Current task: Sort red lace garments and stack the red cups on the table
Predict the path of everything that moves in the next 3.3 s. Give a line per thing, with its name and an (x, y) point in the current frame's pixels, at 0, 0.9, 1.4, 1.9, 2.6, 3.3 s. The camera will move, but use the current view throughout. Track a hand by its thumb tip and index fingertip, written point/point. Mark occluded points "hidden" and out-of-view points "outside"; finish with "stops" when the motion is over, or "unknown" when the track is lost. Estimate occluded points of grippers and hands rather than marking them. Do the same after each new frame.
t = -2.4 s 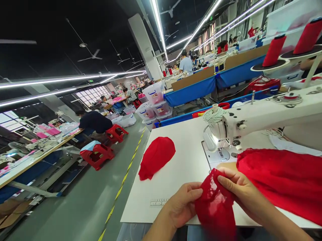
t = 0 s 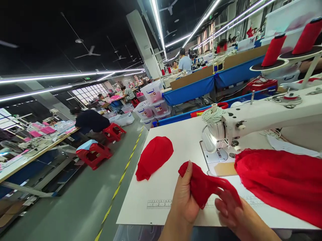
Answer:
red lace cup piece: (206, 185) (219, 196) (219, 188) (204, 179) (207, 185) (211, 199)
left hand: (189, 162)/(191, 167) (190, 155)/(189, 164) (190, 159)/(189, 163) (185, 165)/(184, 164) (192, 170)/(187, 167) (205, 174)/(207, 177)

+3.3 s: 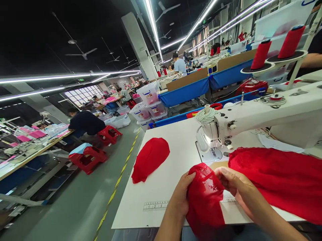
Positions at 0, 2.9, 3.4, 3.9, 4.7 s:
red lace cup piece: (150, 159) (150, 159) (155, 156) (176, 196) (210, 206)
left hand: (199, 174)/(202, 176) (236, 171)/(228, 158) (147, 143)/(147, 147) (171, 177)/(175, 182) (204, 205)/(213, 202)

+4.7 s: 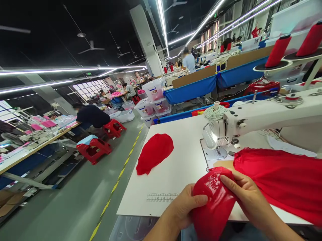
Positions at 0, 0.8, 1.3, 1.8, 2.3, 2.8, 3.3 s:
red lace cup piece: (213, 201) (227, 212) (199, 185) (201, 189) (202, 184) (211, 199) (205, 191)
left hand: (208, 199)/(217, 197) (242, 238)/(240, 237) (195, 166)/(195, 170) (187, 158)/(187, 167) (189, 157)/(188, 168) (183, 157)/(183, 162) (181, 157)/(182, 163)
right hand: (220, 176)/(217, 177) (211, 166)/(217, 178) (226, 180)/(217, 196) (218, 197)/(220, 206) (222, 190)/(212, 193) unknown

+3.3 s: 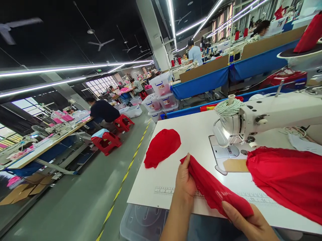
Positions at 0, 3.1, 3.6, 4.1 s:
left hand: (189, 153)/(189, 158) (162, 134)/(161, 131) (158, 125)/(158, 129) (158, 127)/(157, 132)

